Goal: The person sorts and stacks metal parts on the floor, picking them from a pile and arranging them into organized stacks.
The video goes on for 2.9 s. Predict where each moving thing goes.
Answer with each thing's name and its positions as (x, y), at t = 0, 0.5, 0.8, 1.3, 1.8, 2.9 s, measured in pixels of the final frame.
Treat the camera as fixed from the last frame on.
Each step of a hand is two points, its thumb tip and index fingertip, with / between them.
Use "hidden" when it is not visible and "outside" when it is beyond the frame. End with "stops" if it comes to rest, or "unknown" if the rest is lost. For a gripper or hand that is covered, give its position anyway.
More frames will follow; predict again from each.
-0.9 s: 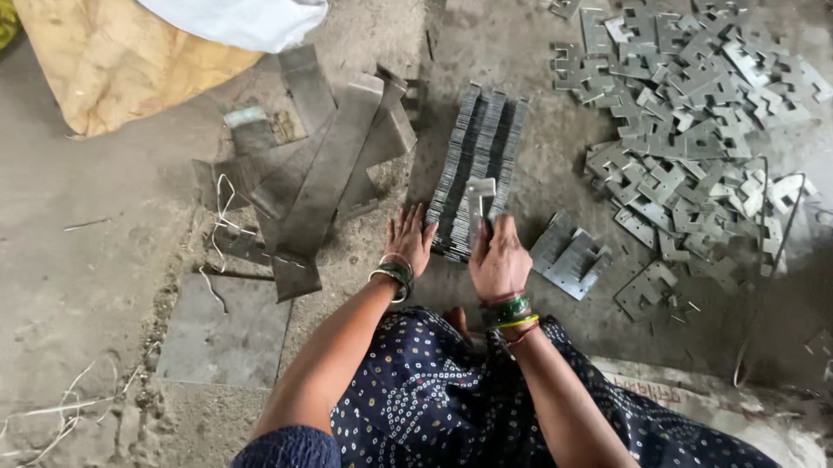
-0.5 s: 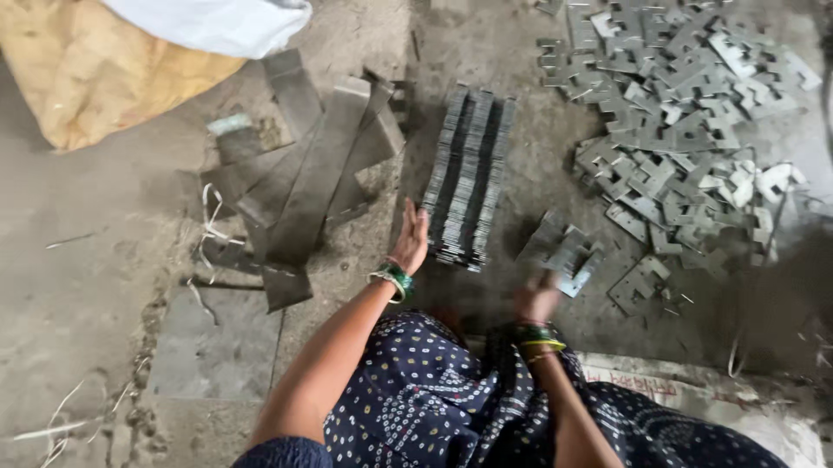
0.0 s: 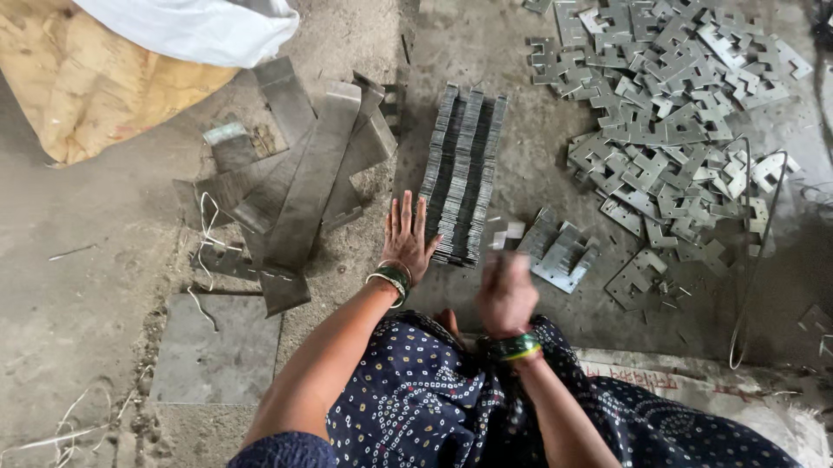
flat notched metal plate: (504, 244) (498, 239) (508, 231) (519, 225) (477, 223) (494, 235)
left hand: (445, 232)/(423, 189) (464, 239)/(452, 194) (461, 246)/(450, 202) (449, 249)/(418, 191) (404, 244)/(419, 194) (474, 277)/(464, 219)
right hand: (494, 255)/(503, 258) (481, 264)/(492, 266) (497, 251)/(505, 250) (508, 245)/(518, 244) (477, 237)/(488, 234) (533, 252)/(536, 242)

